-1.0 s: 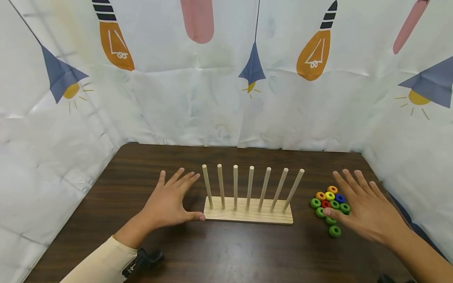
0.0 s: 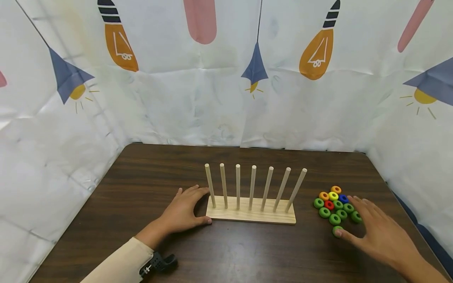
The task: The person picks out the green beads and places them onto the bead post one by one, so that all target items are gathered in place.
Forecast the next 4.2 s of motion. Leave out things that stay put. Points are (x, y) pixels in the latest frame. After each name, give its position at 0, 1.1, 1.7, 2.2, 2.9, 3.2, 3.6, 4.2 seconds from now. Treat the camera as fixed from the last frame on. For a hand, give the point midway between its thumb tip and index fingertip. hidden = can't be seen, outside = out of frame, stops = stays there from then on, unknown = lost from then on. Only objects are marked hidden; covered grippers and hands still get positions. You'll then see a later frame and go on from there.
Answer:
green ring bead: (338, 231) (338, 231) (339, 215) (334, 197) (329, 182) (322, 174) (317, 170) (301, 167)
right hand: (339, 216) (331, 235) (333, 221) (328, 202) (324, 188) (317, 179) (312, 173) (295, 170)

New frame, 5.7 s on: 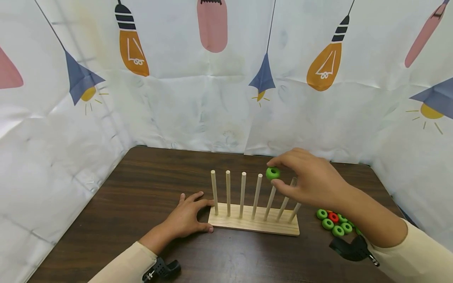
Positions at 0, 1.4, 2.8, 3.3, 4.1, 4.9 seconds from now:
green ring bead: (273, 174) (239, 170) (228, 214) stops
right hand: (265, 178) (229, 175) (232, 176) (276, 173) (318, 188) (330, 229)

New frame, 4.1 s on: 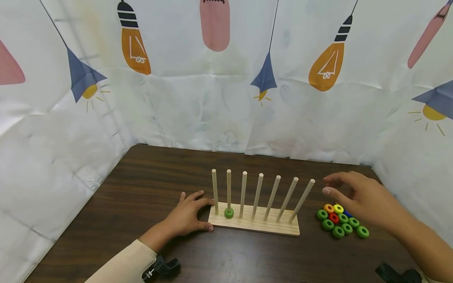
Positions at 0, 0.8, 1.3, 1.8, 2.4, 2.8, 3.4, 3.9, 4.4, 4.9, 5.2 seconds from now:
green ring bead: (338, 232) (338, 232) (338, 231) (339, 222) (335, 197) (333, 189) (325, 179) (311, 175) (289, 174) (274, 172) (267, 172)
right hand: (320, 188) (331, 230) (332, 238) (334, 228) (331, 203) (329, 194) (322, 184) (307, 180) (283, 179) (268, 177) (261, 177)

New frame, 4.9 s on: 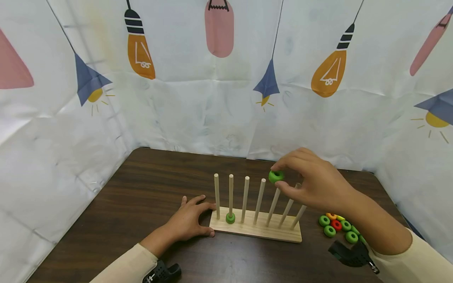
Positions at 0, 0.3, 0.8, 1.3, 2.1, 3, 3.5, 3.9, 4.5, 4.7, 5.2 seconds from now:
green ring bead: (276, 177) (269, 177) (257, 177) (244, 175) (232, 174) (230, 214) stops
right hand: (270, 182) (263, 181) (250, 181) (236, 180) (224, 179) (270, 184) (300, 189) (320, 199) (327, 229) (326, 238) (325, 242)

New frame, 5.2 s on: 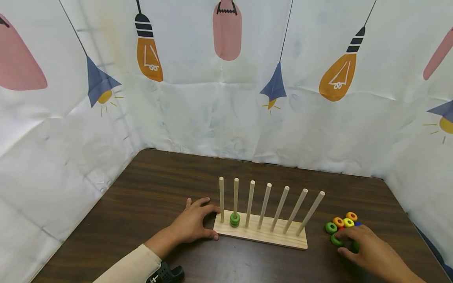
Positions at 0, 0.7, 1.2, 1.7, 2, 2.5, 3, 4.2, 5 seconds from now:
green ring bead: (337, 240) (338, 243) (343, 223) (341, 205) (341, 200) (338, 194) (333, 191) (301, 185) (287, 185)
right hand: (332, 250) (333, 253) (337, 230) (336, 212) (336, 206) (333, 202) (328, 197) (296, 190) (280, 190)

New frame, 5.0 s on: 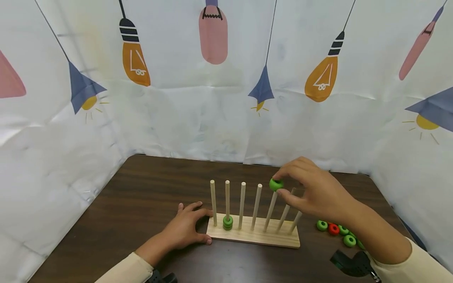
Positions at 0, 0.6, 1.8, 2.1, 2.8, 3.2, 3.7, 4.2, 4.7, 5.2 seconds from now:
green ring bead: (276, 185) (267, 183) (246, 181) (239, 182) (230, 180) (228, 181) (228, 217) stops
right hand: (270, 190) (261, 189) (239, 187) (232, 186) (222, 185) (221, 186) (241, 186) (281, 187) (316, 189) (320, 212)

